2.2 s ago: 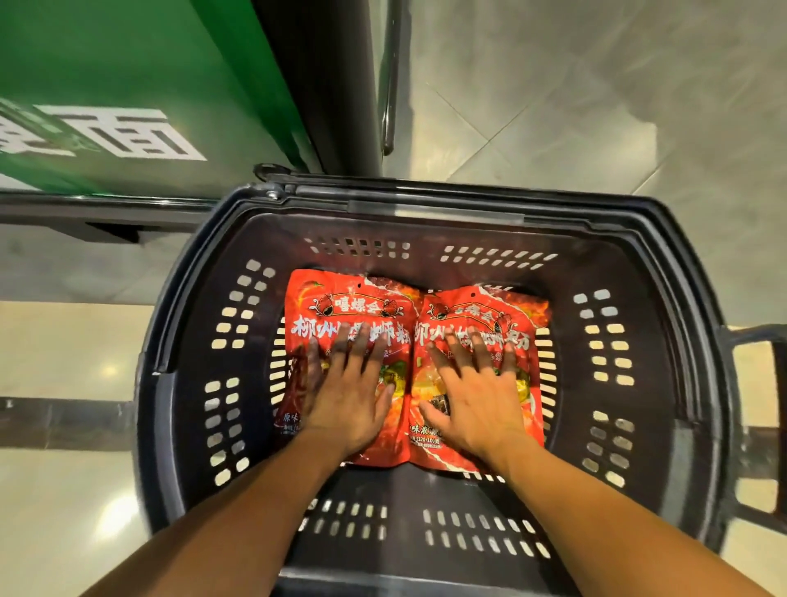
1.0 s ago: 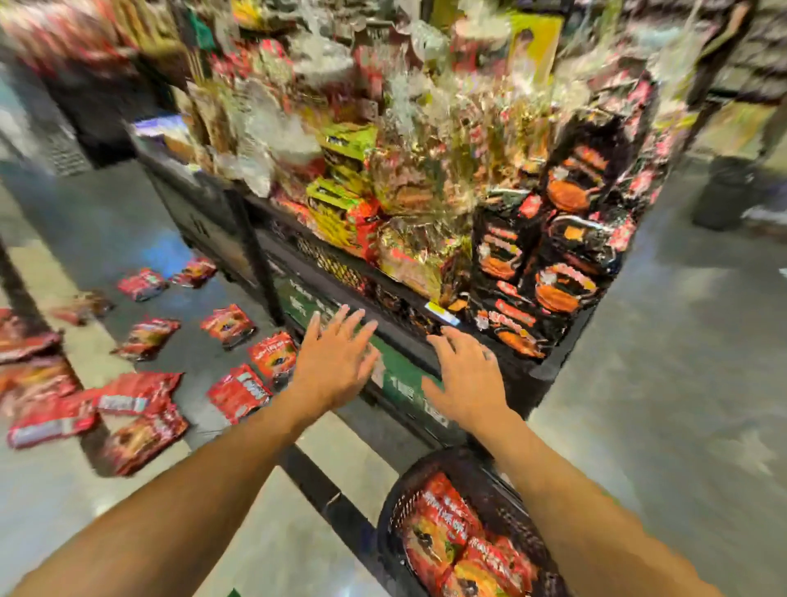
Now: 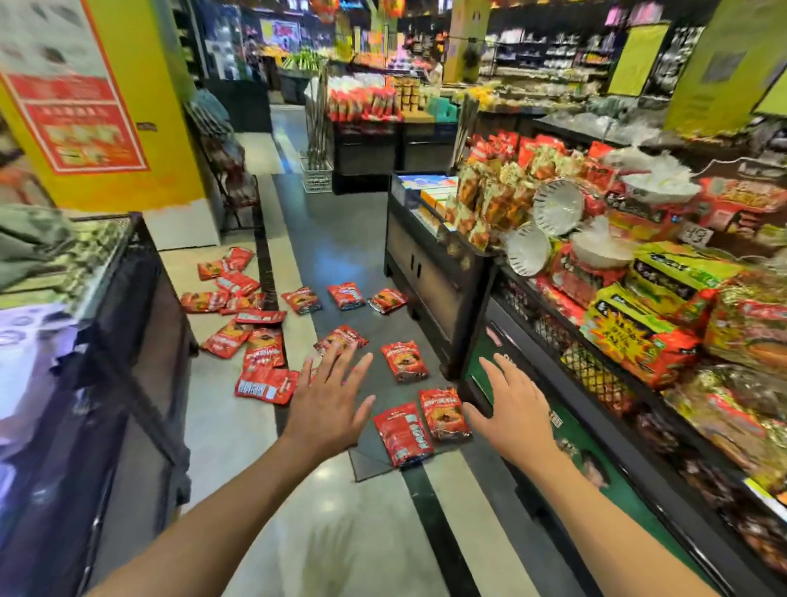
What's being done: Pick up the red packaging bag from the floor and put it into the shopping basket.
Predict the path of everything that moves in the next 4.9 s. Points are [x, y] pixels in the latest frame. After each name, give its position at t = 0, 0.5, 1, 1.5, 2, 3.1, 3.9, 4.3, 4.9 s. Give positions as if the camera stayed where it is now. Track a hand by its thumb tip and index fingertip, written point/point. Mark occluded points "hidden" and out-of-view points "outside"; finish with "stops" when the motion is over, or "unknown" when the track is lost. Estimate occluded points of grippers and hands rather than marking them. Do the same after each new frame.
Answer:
red noodle bag: [403, 434] [403, 434] [403, 434] [403, 434] [402, 434] [405, 381] [392, 382] [378, 384] [360, 386]
left hand: [372, 395]/[365, 358] [381, 329]/[372, 313] [388, 328]/[381, 319] [407, 414]/[394, 402] [413, 435]/[391, 424] [403, 363]/[413, 376] [393, 384]/[390, 381] unknown
right hand: [465, 403]/[484, 359] [450, 331]/[462, 304] [432, 338]/[438, 319] [423, 391]/[432, 376] [432, 400]/[440, 386] [417, 386]/[414, 390] [418, 386]/[420, 392] [447, 413]/[462, 415] [437, 415]/[443, 416]

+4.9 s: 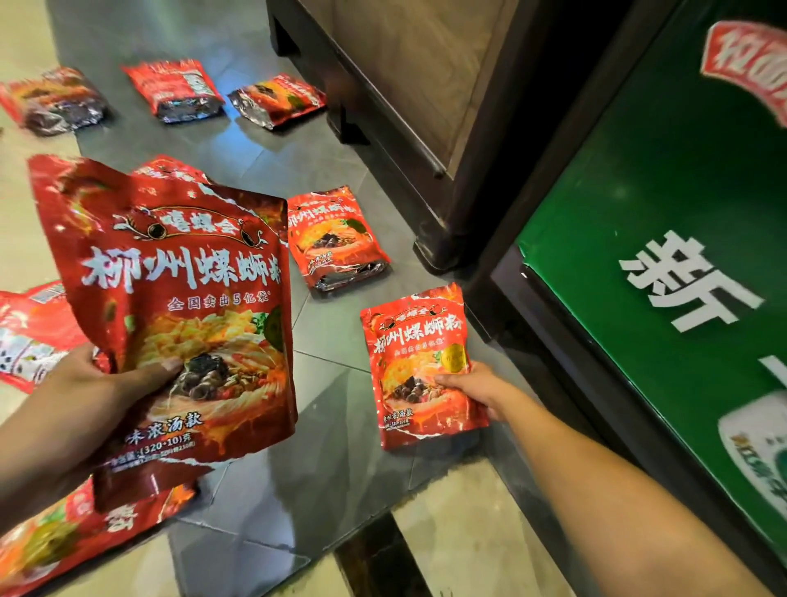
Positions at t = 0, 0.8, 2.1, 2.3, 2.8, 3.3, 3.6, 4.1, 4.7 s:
red noodle bag: [187, 326] outside hidden hidden hidden hidden hidden hidden hidden
red noodle bag: [422, 366] [458, 116] hidden hidden hidden hidden hidden hidden hidden
left hand: [158, 379]/[151, 372] [82, 151]/[66, 127] unknown
right hand: [429, 382]/[443, 374] [466, 192]/[481, 179] unknown

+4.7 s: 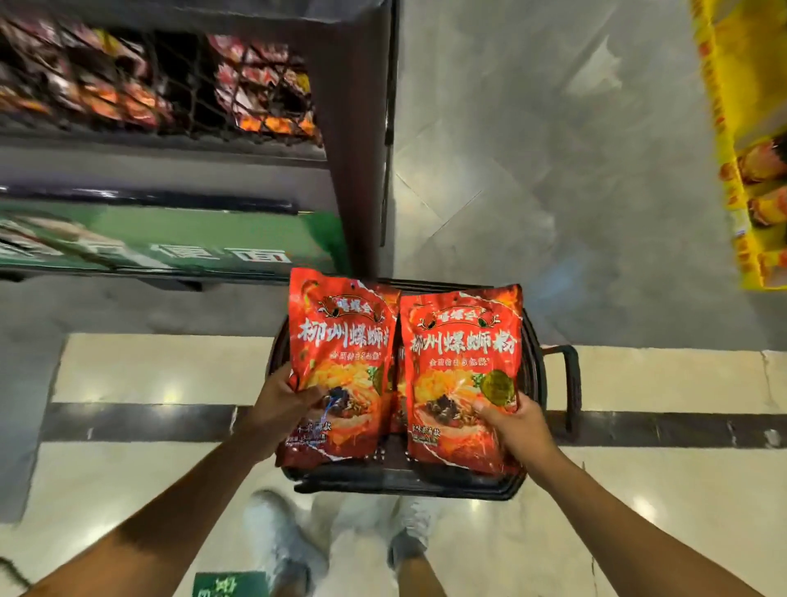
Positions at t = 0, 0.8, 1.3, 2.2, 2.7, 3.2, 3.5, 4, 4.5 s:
red noodle bag: [341, 369] [356, 374] [353, 372] [353, 372] [353, 372] hidden hidden hidden hidden
red noodle bag: [461, 379] [433, 372] [432, 374] [432, 374] [432, 374] hidden hidden hidden hidden
left hand: [332, 388]/[323, 368] [339, 386]/[314, 356] [372, 382]/[371, 357] [346, 338]/[347, 317] outside unknown
right hand: [473, 403]/[481, 390] [441, 396]/[465, 380] [410, 390]/[422, 368] [394, 334]/[397, 312] outside unknown

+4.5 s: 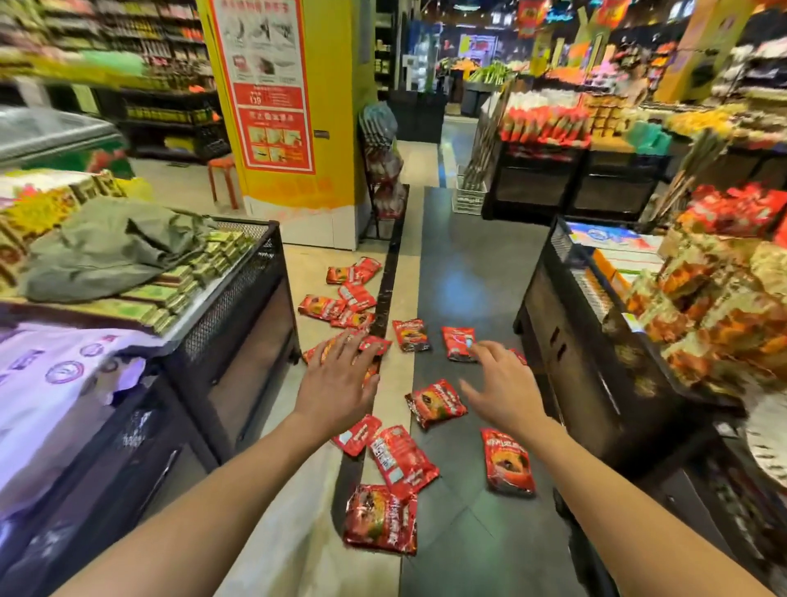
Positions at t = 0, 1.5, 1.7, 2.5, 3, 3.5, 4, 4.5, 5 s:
red noodle bag: [381, 518] [381, 518] [379, 515] [357, 484] [339, 465] [331, 451] [330, 448] [330, 443] [329, 429]
red noodle bag: [402, 462] [402, 462] [402, 462] [401, 462] [403, 465] [375, 450] [389, 430] [396, 433] [395, 427]
left hand: [377, 375]/[376, 343] [382, 487]/[373, 470] [377, 505]/[373, 485] [350, 491]/[350, 483] [333, 477]/[327, 473] [328, 463]/[322, 460] [327, 458]/[321, 456] [326, 452]/[321, 448] [325, 438]/[321, 434]
right hand: [458, 382]/[470, 348] [410, 446]/[414, 430] [414, 442]/[419, 426] [402, 456]/[404, 439] [408, 468]/[426, 452] [389, 446]/[385, 440] [409, 432]/[402, 438] [384, 438]/[394, 445] [383, 438]/[390, 438]

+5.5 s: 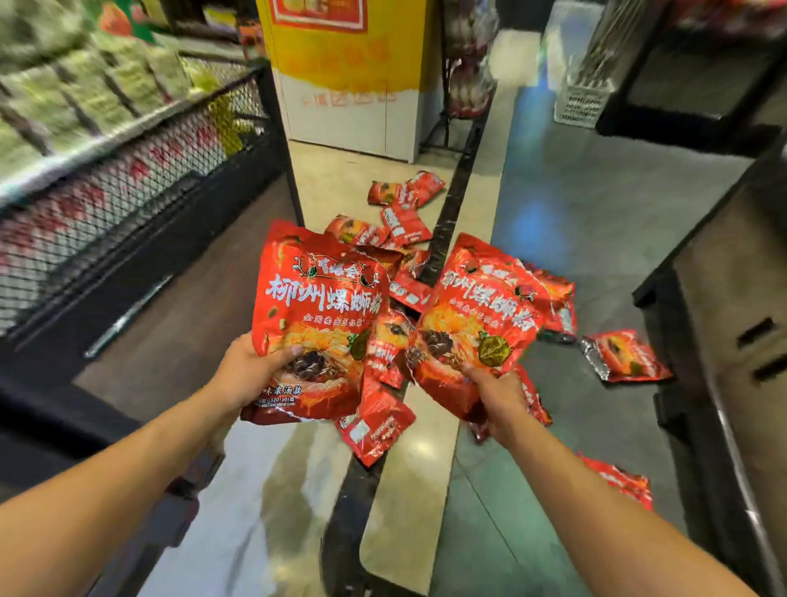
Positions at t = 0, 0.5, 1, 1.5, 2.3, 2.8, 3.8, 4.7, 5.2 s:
left hand: [303, 347]/[298, 338] outside unknown
right hand: [458, 362]/[471, 365] outside unknown

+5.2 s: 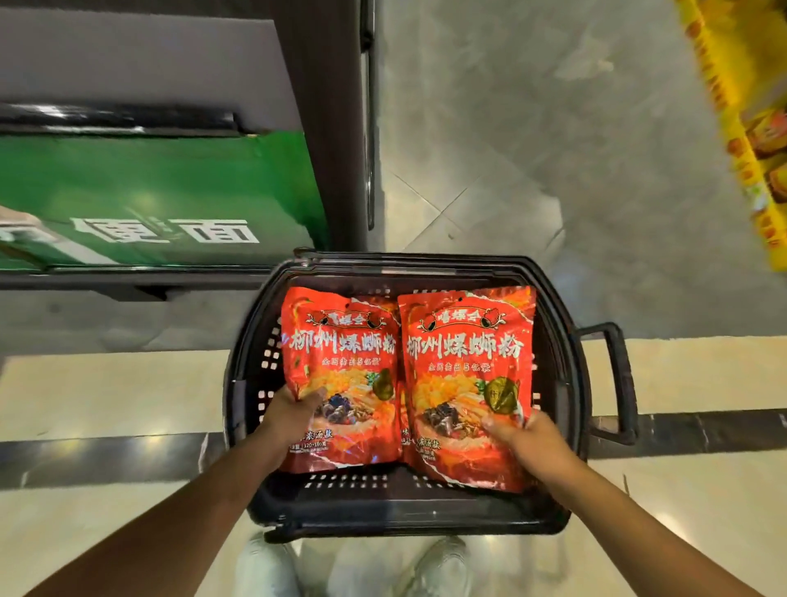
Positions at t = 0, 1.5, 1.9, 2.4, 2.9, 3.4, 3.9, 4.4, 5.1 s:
left hand: [323, 389]/[319, 384] [343, 339]/[341, 317] [150, 43]/[210, 159] unknown
right hand: [481, 417]/[483, 408] [419, 340]/[426, 302] outside unknown

